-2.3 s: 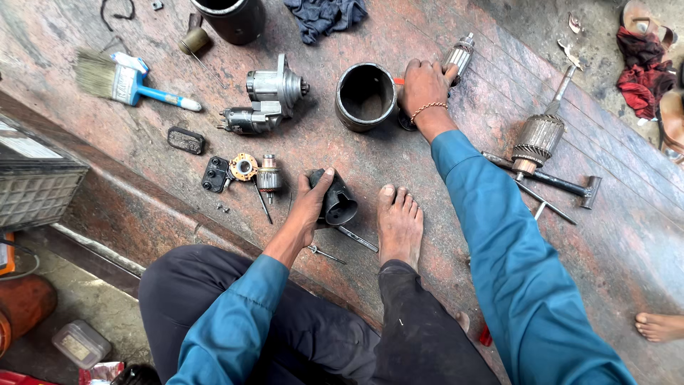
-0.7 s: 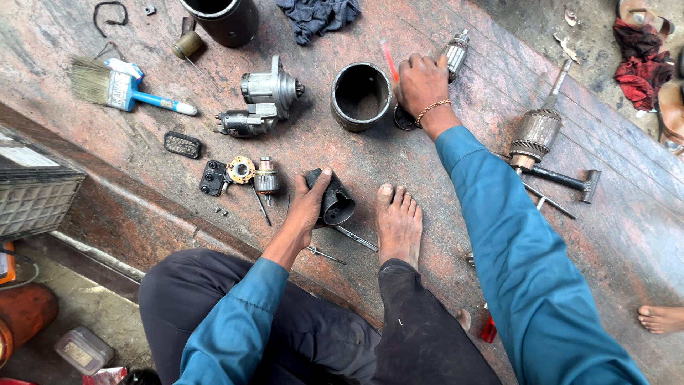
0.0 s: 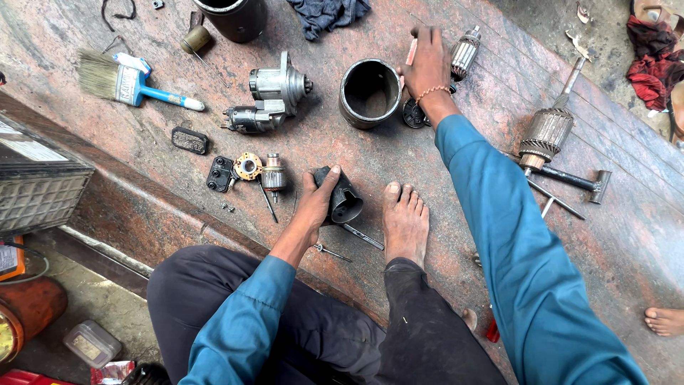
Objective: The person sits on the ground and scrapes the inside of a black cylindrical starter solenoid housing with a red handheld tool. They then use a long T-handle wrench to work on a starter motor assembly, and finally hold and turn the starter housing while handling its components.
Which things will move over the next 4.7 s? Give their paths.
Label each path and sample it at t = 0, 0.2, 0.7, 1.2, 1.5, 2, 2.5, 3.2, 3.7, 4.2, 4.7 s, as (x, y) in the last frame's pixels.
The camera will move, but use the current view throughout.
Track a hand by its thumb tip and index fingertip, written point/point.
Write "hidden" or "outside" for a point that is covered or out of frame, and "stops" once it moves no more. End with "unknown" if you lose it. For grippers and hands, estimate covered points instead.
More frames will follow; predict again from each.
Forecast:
black cylindrical starter housing: (340, 197) (341, 195) (330, 186) (337, 182) (337, 182) (336, 178) (336, 180) (332, 178) (335, 179) stops
thin red scraping blade: (411, 52) (422, 80) (381, 221) (371, 198) (360, 205) (369, 204) (358, 196) stops
left hand: (336, 171)/(329, 181) (333, 169)/(328, 178) (323, 164)/(320, 175) (333, 170)/(333, 171) (329, 173)/(330, 171) (324, 167)/(332, 170) (324, 170)/(331, 172) (318, 166)/(328, 169) (325, 170)/(328, 169) stops
right hand: (397, 67)/(413, 26) (422, 58)/(439, 28) (377, 228)/(367, 209) (373, 206)/(372, 194) (364, 214)/(366, 203) (383, 214)/(375, 203) (368, 210)/(366, 199) (370, 203)/(370, 190) (368, 209)/(363, 198) (376, 210)/(368, 196) (374, 207)/(364, 195)

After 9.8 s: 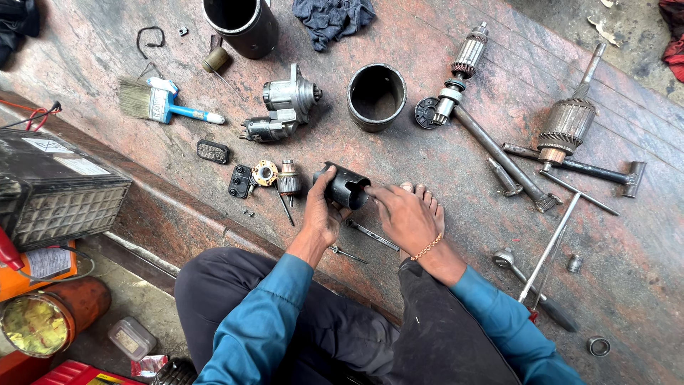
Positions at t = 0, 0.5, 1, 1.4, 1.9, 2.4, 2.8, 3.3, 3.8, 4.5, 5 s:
thin red scraping blade: (371, 194) (366, 193) (367, 207) (369, 199) (371, 199) (366, 205) (376, 206) (372, 210) (373, 199) stops
left hand: (329, 171)/(339, 177) (333, 171)/(341, 177) (334, 173)/(343, 178) (332, 170)/(341, 175) (333, 171)/(340, 175) (327, 172)/(336, 173) (330, 176)/(339, 171) (313, 175)/(333, 164) (320, 174)/(338, 164) (327, 171)/(343, 171) (329, 169)/(340, 173)
right hand: (380, 204)/(371, 189) (380, 208)/(372, 194) (373, 213)/(370, 202) (379, 208)/(375, 195) (384, 208)/(379, 198) (374, 212)/(369, 201) (379, 211)/(374, 199) (383, 220)/(372, 205) (381, 209)/(378, 196) (376, 208)/(382, 199) (366, 202)/(375, 195)

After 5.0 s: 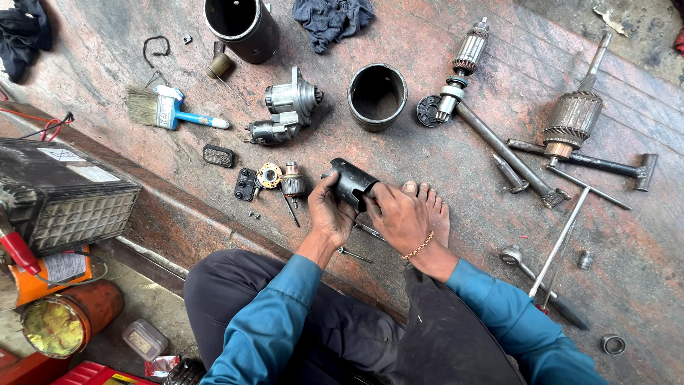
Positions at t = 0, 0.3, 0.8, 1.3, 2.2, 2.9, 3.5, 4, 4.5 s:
black cylindrical starter housing: (354, 184) (352, 186) (353, 188) (355, 187) (355, 187) (367, 187) (361, 179) (338, 166) (342, 223)
thin red scraping blade: (373, 197) (380, 196) (381, 200) (389, 205) (378, 202) (426, 203) (462, 203) (453, 206) (449, 201)
left hand: (333, 170)/(344, 174) (333, 173)/(346, 175) (334, 175)/(345, 177) (333, 176)/(346, 178) (331, 177)/(352, 173) (348, 185)/(353, 173) (383, 193)/(352, 154) (362, 177)/(321, 150) (325, 201)/(337, 200)
right hand: (370, 201)/(379, 195) (374, 195)/(381, 189) (372, 198)/(379, 194) (376, 200)/(384, 198) (385, 215)/(391, 208) (383, 209)/(383, 203) (472, 218)/(468, 207) (464, 217)/(457, 210) (457, 218)/(453, 209)

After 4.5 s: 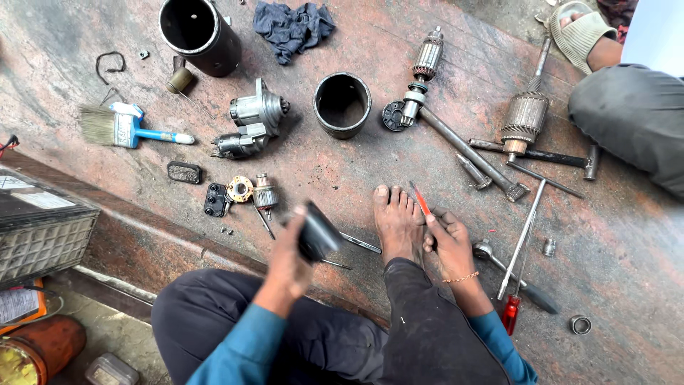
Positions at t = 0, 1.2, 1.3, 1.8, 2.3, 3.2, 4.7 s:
black cylindrical starter housing: (317, 232) (341, 240) (340, 240) (338, 239) (340, 234) (336, 202) (336, 194)
thin red scraping blade: (421, 202) (544, 16) (546, 15) (506, 124) (472, 213) (422, 228) (373, 217)
left hand: (298, 212)/(311, 209) (343, 222)/(342, 225) (341, 221)/(341, 222) (338, 221)/(338, 222) (332, 214)/(339, 222) (314, 186)/(335, 194) (312, 184)/(333, 179)
right hand: (430, 218)/(426, 209) (545, 25)/outside (533, 0)/(498, 18) (511, 41)/(495, 37) (476, 229)/(474, 230) (431, 245)/(424, 240) (383, 227)/(373, 208)

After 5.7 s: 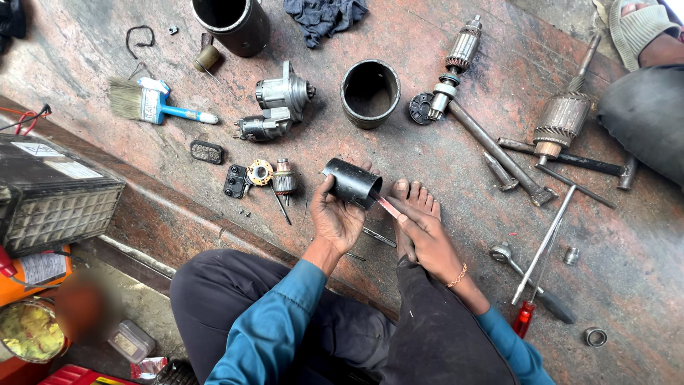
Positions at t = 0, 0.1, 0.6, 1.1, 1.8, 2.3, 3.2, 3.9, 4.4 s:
left hand: (329, 175)/(351, 162) (330, 175)/(353, 163) (320, 175)/(349, 161) (325, 178)/(352, 166) (326, 177)/(353, 179) (333, 179)/(362, 180) (325, 174)/(358, 173) (335, 173)/(356, 173) (334, 171)/(359, 168)

